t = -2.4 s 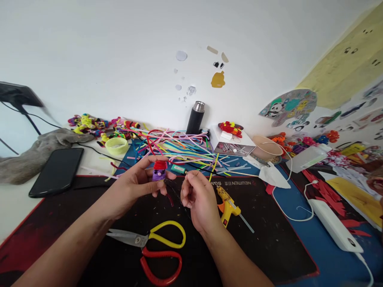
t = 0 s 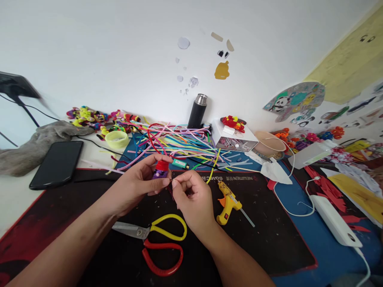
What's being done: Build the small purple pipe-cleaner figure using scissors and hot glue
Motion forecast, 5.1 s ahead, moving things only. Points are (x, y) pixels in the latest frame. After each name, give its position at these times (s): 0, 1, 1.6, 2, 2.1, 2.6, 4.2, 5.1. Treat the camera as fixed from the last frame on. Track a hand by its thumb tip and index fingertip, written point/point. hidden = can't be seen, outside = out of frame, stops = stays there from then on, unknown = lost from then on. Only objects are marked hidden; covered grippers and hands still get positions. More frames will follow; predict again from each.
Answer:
purple pipe-cleaner figure with red hat: (161, 171) (162, 171) (161, 173) (161, 172) (161, 172) (160, 171) (159, 169) (109, 138)
left hand: (175, 180)/(172, 163) (175, 184)/(172, 164) (172, 182)/(171, 165) (173, 182)/(171, 165) (174, 181)/(171, 165) (174, 182)/(171, 164) (173, 178)/(170, 162) (132, 144)/(120, 138)
right hand: (171, 180)/(175, 186) (170, 182)/(173, 188) (171, 183)/(175, 189) (170, 183)/(175, 188) (170, 183)/(175, 188) (174, 179)/(178, 185) (168, 177)/(174, 182) (190, 162)/(195, 180)

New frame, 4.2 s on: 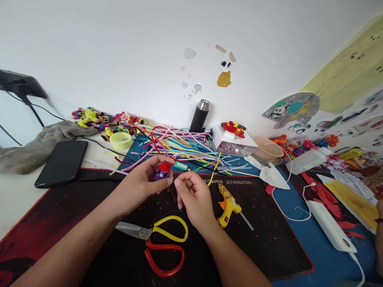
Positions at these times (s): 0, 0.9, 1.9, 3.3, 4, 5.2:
purple pipe-cleaner figure with red hat: (163, 171) (119, 139) (162, 169) (160, 166) (163, 171) (161, 173)
left hand: (178, 179)/(173, 164) (140, 146)/(129, 140) (177, 177)/(172, 162) (178, 175)/(169, 160) (179, 180)/(173, 164) (174, 178)/(171, 166)
right hand: (173, 178)/(177, 184) (193, 165)/(197, 182) (171, 180)/(173, 182) (175, 177)/(178, 183) (173, 179)/(176, 186) (170, 181)/(174, 186)

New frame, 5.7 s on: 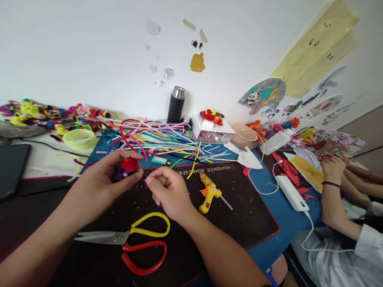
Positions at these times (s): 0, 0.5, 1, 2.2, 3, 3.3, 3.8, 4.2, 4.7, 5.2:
purple pipe-cleaner figure with red hat: (127, 168) (125, 165) (126, 163) (136, 165) (136, 167) (134, 167) (138, 168) stops
left hand: (143, 171)/(138, 161) (145, 169)/(139, 154) (143, 171)/(138, 150) (155, 175)/(148, 158) (156, 176)/(148, 158) (153, 173)/(146, 157) (154, 174)/(147, 158) (155, 175)/(149, 159) stops
right hand: (143, 178)/(149, 183) (143, 177)/(149, 183) (143, 176)/(149, 183) (151, 169)/(157, 176) (151, 170)/(156, 176) (149, 170)/(156, 177) (150, 172)/(155, 177) (149, 173)/(154, 178) (148, 173)/(153, 178) (149, 170)/(154, 176)

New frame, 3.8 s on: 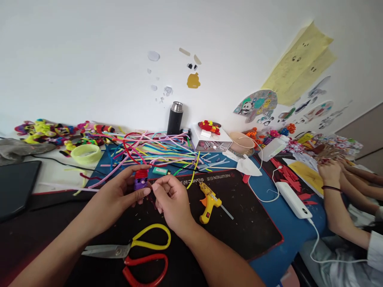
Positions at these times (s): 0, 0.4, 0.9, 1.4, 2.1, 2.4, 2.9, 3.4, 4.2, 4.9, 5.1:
left hand: (155, 185)/(149, 170) (156, 186)/(151, 170) (156, 187)/(151, 171) (157, 188)/(149, 170) (156, 189)/(151, 169) (157, 191)/(149, 173) (158, 192)/(149, 171) (159, 191)/(151, 174) (160, 194)/(153, 176) (157, 191)/(150, 170) (155, 189)/(149, 169)

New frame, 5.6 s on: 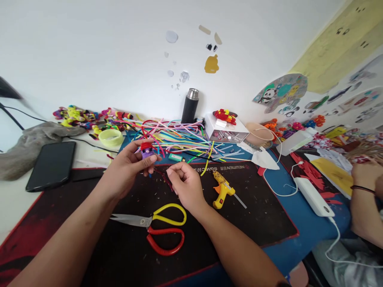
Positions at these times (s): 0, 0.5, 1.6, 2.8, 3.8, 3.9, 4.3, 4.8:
purple pipe-cleaner figure with red hat: (147, 150) (124, 140) (134, 145) (149, 154) (70, 126) (60, 123) (111, 134) (121, 137)
left hand: (164, 158)/(155, 144) (137, 141)/(130, 136) (150, 150)/(142, 141) (160, 158)/(158, 147) unknown
right hand: (166, 169)/(169, 175) (167, 188)/(169, 192) (168, 199)/(168, 198) (160, 178)/(163, 165) (231, 143)/(232, 155) (237, 144)/(237, 156) (209, 139)/(212, 159) (191, 169)/(190, 161)

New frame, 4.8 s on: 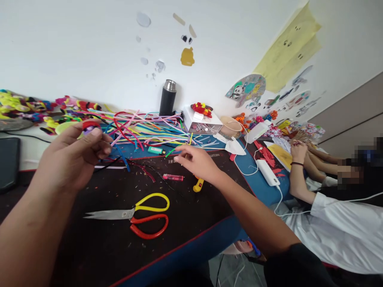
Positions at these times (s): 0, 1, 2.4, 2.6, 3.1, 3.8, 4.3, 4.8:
purple pipe-cleaner figure with red hat: (90, 128) (110, 135) (150, 161) (152, 159) (150, 158) (149, 160) (128, 145) (134, 147)
yellow hot glue gun: (199, 184) (210, 176) (172, 148) (173, 146) (174, 135) (179, 145) (184, 138) (178, 142)
left hand: (113, 133)/(97, 132) (127, 140)/(117, 140) (158, 163)/(160, 156) (158, 163)/(161, 157) (153, 160)/(158, 154) (156, 164)/(159, 155) (144, 149)/(136, 139) (146, 152)/(139, 136)
right hand: (172, 159)/(170, 152) (200, 188)/(199, 182) (162, 173)/(158, 166) (168, 164)/(160, 165) (165, 157)/(175, 161) (161, 158)/(158, 159) (170, 152)/(168, 146) (170, 152)/(157, 163)

